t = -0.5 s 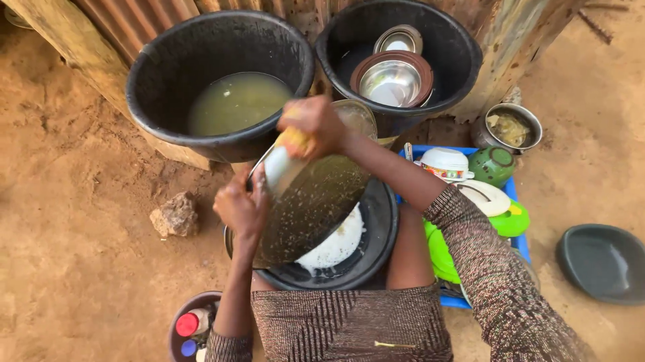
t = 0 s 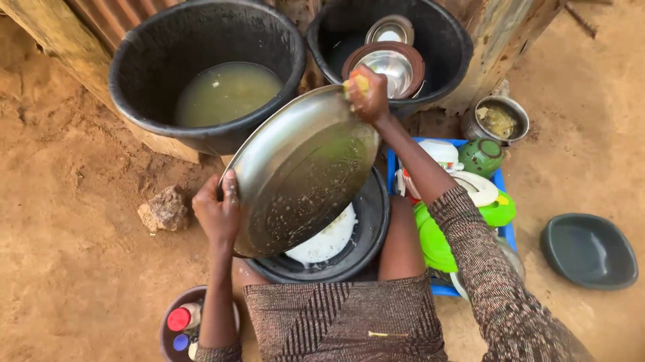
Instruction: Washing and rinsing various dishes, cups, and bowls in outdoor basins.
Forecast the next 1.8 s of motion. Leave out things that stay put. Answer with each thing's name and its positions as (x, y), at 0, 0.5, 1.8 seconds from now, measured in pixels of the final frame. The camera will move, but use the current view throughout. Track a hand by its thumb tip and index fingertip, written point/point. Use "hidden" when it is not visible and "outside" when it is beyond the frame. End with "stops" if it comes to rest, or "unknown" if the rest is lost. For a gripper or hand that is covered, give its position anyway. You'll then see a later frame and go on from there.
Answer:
yellow sponge: (356, 84) (325, 105) (382, 90)
left hand: (230, 170)/(233, 187) (261, 151)/(247, 159) (240, 158)/(238, 169)
right hand: (348, 82)/(350, 84) (316, 116)/(321, 96) (374, 89)/(372, 92)

